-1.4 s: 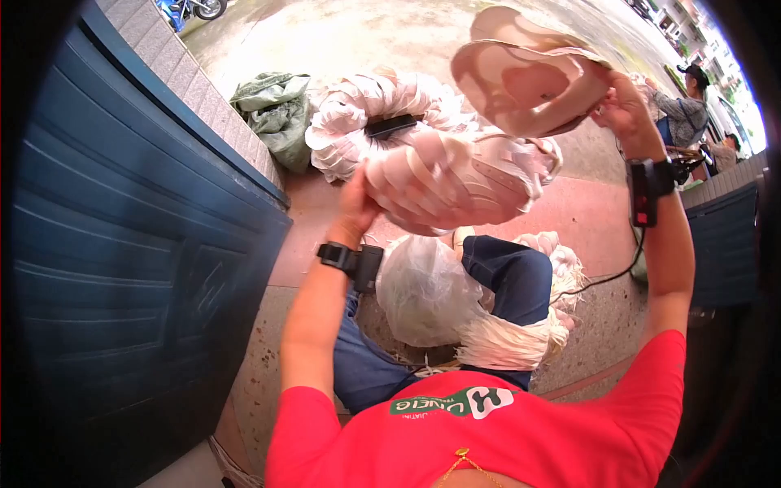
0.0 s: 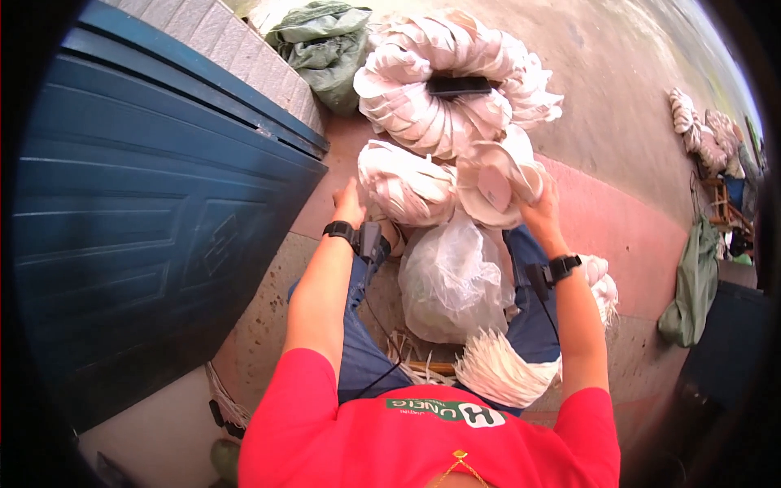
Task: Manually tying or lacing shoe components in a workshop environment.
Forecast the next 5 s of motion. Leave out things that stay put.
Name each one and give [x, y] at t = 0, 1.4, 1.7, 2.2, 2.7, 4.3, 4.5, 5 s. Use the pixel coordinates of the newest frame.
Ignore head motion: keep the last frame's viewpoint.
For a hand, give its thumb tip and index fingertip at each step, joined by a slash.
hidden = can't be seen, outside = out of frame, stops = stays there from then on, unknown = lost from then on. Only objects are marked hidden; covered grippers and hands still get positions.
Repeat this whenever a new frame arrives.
bundle of white shoe uppers: [449, 183] [446, 184] [458, 194] [462, 201] [450, 192] [452, 202] stops
white binding string: hidden hidden [439, 196] [453, 209] [434, 203] [447, 219] [447, 222] [417, 232]
left hand: [353, 173]/[343, 181] [477, 254]/[489, 247] [430, 184]/[433, 181] [453, 199]/[450, 189] [431, 204]/[429, 197] [435, 225]/[436, 219] [442, 222]/[439, 224] [386, 255]/[385, 258]
right hand: [523, 198]/[537, 168] [487, 218]/[481, 206] [507, 251]/[499, 239] [524, 239]/[515, 229] [444, 203]/[437, 194] [459, 211]/[450, 217] [455, 215]/[446, 218] [470, 240]/[468, 251]

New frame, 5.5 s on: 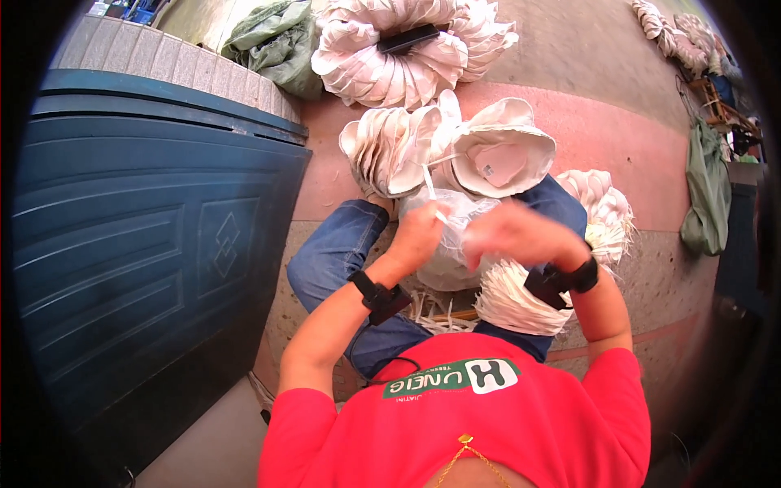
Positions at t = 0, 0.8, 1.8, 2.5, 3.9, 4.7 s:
white binding string: [431, 189] [447, 179] [435, 229] [430, 229] [432, 225] [424, 226]
left hand: [444, 214]/[443, 200] [430, 171]/[435, 173] [432, 233]/[432, 233] [429, 243]/[428, 243] [425, 225]/[424, 235] [419, 224]/[425, 239]
right hand: [478, 246]/[489, 259] [473, 173]/[466, 177] [449, 222]/[444, 224] [451, 207]/[441, 213] [442, 240]/[441, 237] [431, 228]/[424, 223]

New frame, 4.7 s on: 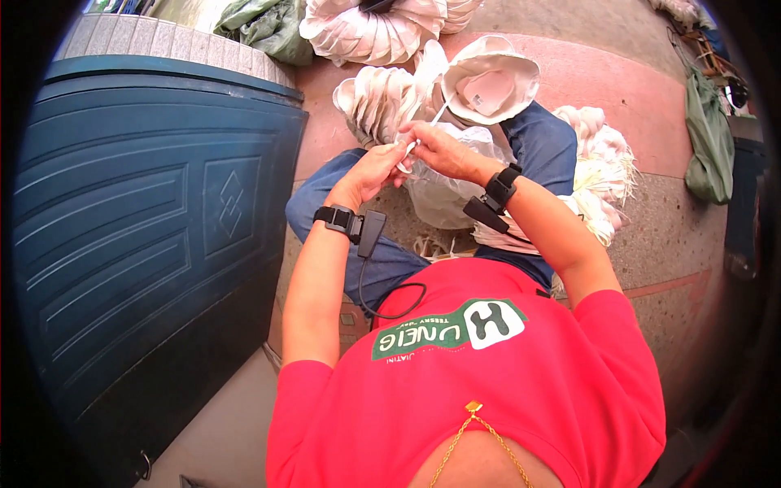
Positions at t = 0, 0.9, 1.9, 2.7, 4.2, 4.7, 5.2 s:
bundle of white shoe uppers: [430, 93] [430, 93] [430, 93] [430, 93] [433, 84] [435, 87] [401, 78]
white binding string: [409, 146] [404, 138] [441, 133] [443, 142] [450, 101] [439, 114] [332, 53]
left hand: [404, 145]/[412, 160] [401, 143]/[407, 144] [403, 144]/[376, 115] [405, 154]/[406, 155] [406, 118]/[409, 93] [407, 109]/[401, 103] [271, 42]/[280, 64]
right hand: [415, 147]/[408, 143] [408, 152]/[407, 140] [481, 106]/[487, 117] [482, 107]/[484, 113] [520, 81]/[515, 82] [524, 86]/[522, 91] [525, 52]/[511, 46]

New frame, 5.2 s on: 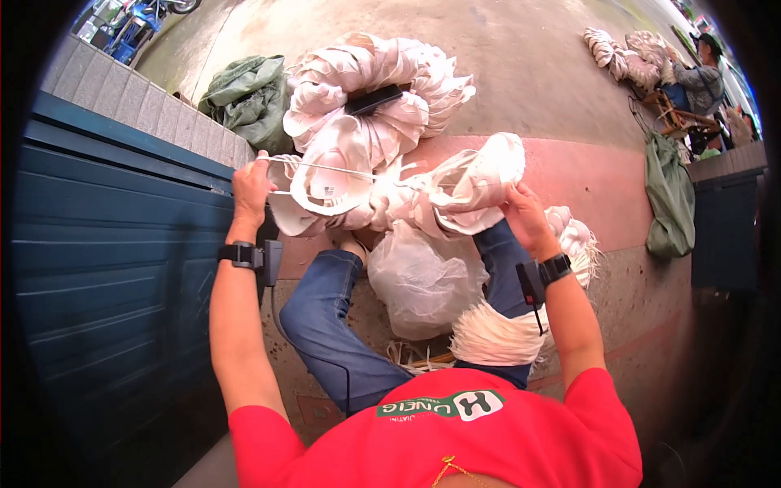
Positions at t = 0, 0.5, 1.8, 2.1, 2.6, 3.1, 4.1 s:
bundle of white shoe uppers: [384, 198] [306, 224] [344, 258] stops
white binding string: [320, 167] [229, 150] [367, 333] [367, 333] [367, 333] [367, 333] [375, 328]
white sneaker upper: [482, 181] [439, 158] [429, 285] [430, 283] [422, 276] stops
white sneaker upper: hidden hidden [312, 346] [312, 346] [312, 346] [315, 333] [266, 276]
left hand: [263, 152]/[269, 179] [137, 169]/[142, 203] [407, 309]/[399, 309] [412, 311]/[407, 308] [413, 306]/[405, 308] [319, 355]/[298, 344] [277, 294]/[264, 281]
right hand: [509, 184]/[496, 176] [495, 156]/[477, 143] [468, 290]/[481, 274] [447, 298]/[454, 282] [447, 296]/[451, 288] [495, 289]/[493, 283] [477, 301]/[481, 298]

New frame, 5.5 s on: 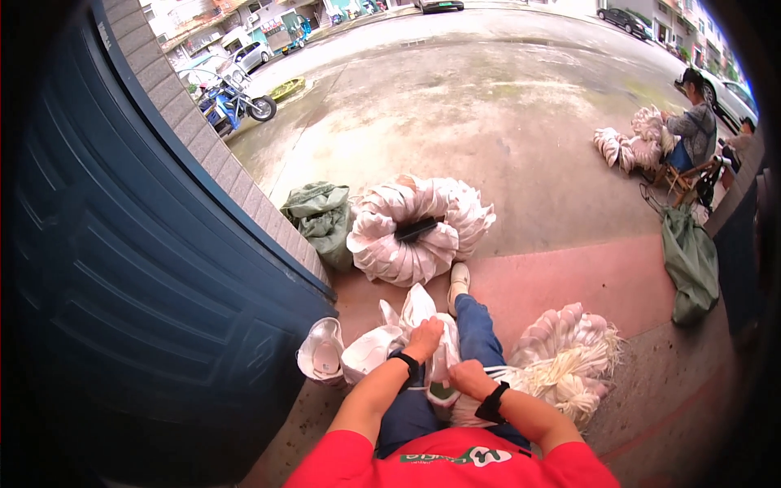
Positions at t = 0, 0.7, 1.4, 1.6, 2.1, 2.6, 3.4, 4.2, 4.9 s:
white shoelace: hidden hidden [465, 372] [486, 347] [475, 351] [474, 351] [474, 353] [486, 368] [469, 375]
left hand: [443, 332]/[438, 329] [441, 329]/[437, 333] [425, 367]/[424, 367] [446, 390]/[444, 389] [449, 377]/[455, 382] [443, 376]/[452, 381] [434, 376]/[426, 377] [446, 364]/[444, 375] [458, 368]/[455, 376]
right hand: [452, 377]/[457, 378] [453, 387]/[456, 387] [469, 367]/[465, 365] [509, 336]/[502, 331] [451, 370]/[459, 360] [460, 367]/[460, 359] [457, 372]/[457, 367] [451, 382]/[447, 375] [450, 350]/[446, 358]

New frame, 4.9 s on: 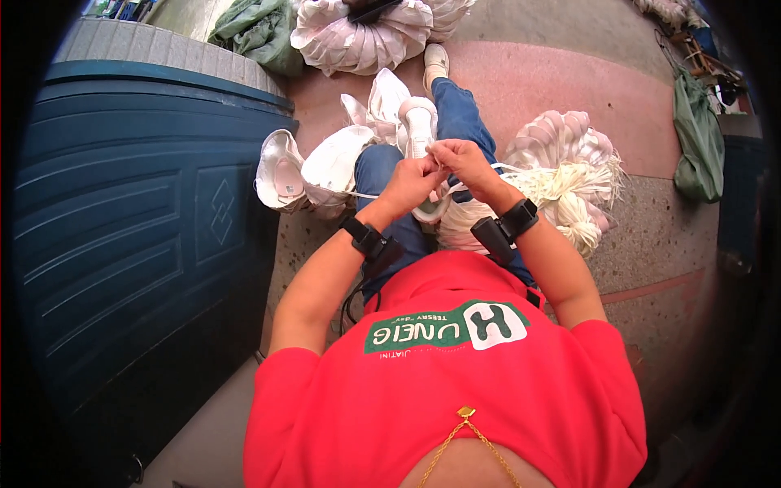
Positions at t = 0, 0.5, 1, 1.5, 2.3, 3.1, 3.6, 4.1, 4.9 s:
white sneaker upper: [420, 146] [423, 161] [425, 161] [425, 161] [424, 161] [422, 164] stops
white shoelace: [461, 183] [447, 168] [425, 141] [426, 141] [418, 134] [410, 139] [397, 145] [432, 139] [436, 136]
left hand: [446, 173]/[443, 183] [422, 146]/[410, 137] [424, 140]/[412, 142] [423, 139]/[413, 142] [415, 140]/[410, 123] [153, 256]/[157, 250] [218, 152]/[214, 141] [415, 144]/[416, 146] [422, 143]/[426, 143]
right hand: [434, 148]/[428, 159] [436, 141]/[435, 140] [437, 137]/[439, 140] [437, 137]/[439, 141] [431, 136]/[425, 126] [649, 135]/[650, 142] [666, 117]/[660, 108] [455, 149]/[450, 149] [444, 147]/[447, 149]

